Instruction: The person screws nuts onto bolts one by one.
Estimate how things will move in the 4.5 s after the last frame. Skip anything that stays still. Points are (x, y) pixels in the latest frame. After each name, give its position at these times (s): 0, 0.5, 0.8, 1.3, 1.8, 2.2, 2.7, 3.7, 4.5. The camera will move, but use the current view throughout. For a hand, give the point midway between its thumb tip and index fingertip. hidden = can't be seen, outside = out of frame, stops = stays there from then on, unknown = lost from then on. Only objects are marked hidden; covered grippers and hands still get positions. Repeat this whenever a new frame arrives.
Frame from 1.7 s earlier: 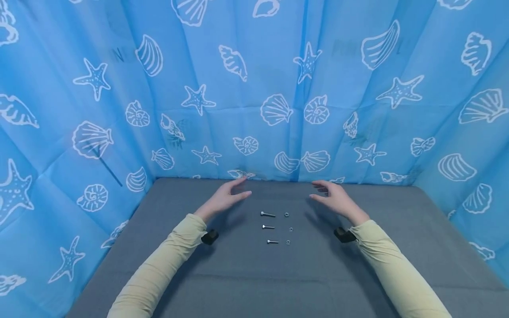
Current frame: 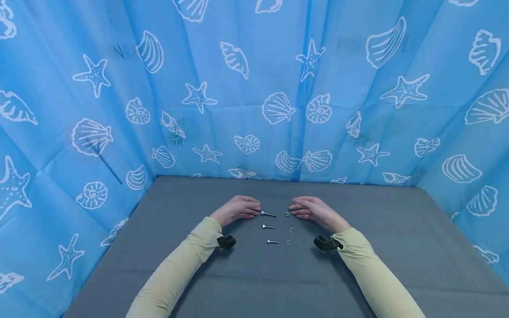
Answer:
long silver hex bolt: (269, 214) (269, 214) (269, 214) (269, 214) (269, 214) (269, 213) (269, 210) (280, 200) (280, 199)
silver hex nut: (287, 215) (287, 215) (287, 215) (287, 214) (287, 214) (286, 213) (288, 210) (288, 201) (289, 197)
left hand: (264, 204) (268, 208) (268, 210) (269, 213) (268, 215) (269, 214) (270, 211) (280, 201) (280, 201)
right hand: (300, 201) (296, 207) (294, 210) (293, 214) (292, 215) (292, 214) (295, 209) (293, 201) (294, 197)

